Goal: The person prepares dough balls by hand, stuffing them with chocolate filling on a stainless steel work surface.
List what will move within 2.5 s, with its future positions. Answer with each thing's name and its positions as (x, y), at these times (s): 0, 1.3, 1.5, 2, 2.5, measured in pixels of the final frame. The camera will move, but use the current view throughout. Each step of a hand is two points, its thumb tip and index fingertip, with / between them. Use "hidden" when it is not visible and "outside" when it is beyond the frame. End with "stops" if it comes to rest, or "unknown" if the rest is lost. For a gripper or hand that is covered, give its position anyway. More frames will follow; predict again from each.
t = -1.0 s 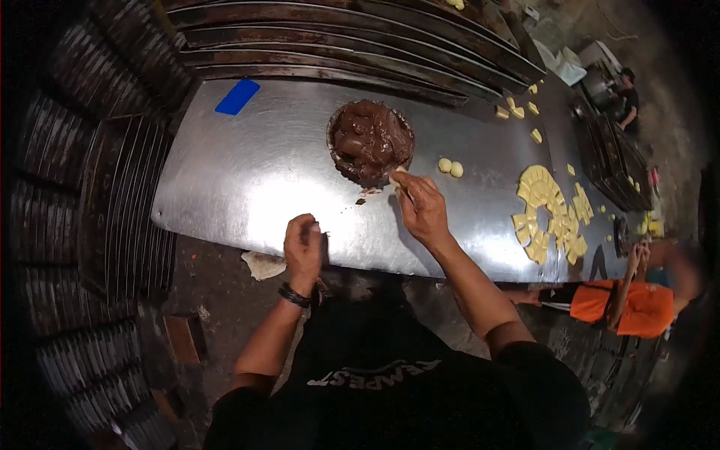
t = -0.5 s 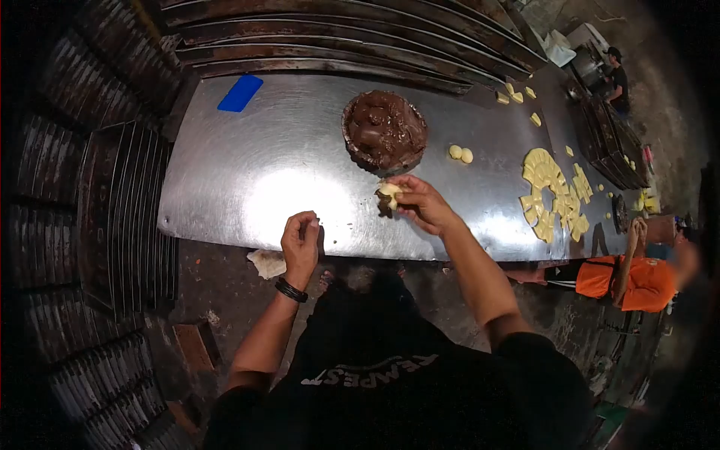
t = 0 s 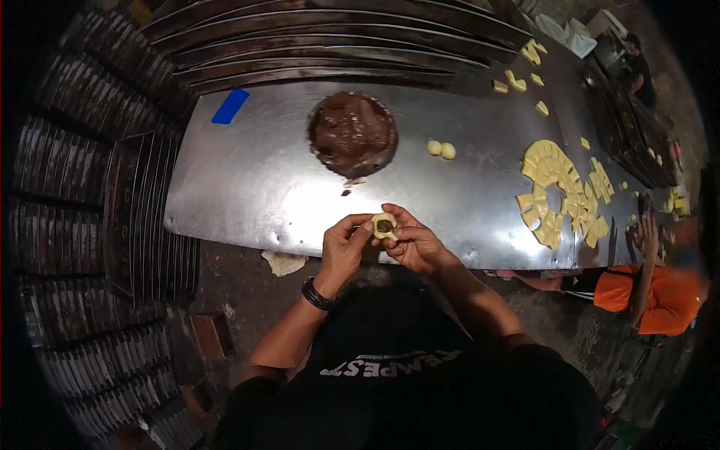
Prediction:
chocolate-filled yellow dough ball: (384, 226) (467, 218) (467, 210) (466, 192) (465, 173)
left hand: (370, 224)/(375, 216) (396, 226)/(396, 216) (381, 230)/(378, 220) (388, 231)/(383, 221) (378, 200)/(384, 197)
right hand: (395, 234)/(383, 209) (474, 251)/(474, 245) (452, 215)/(451, 213) (463, 215)/(460, 212) (459, 165)/(460, 169)

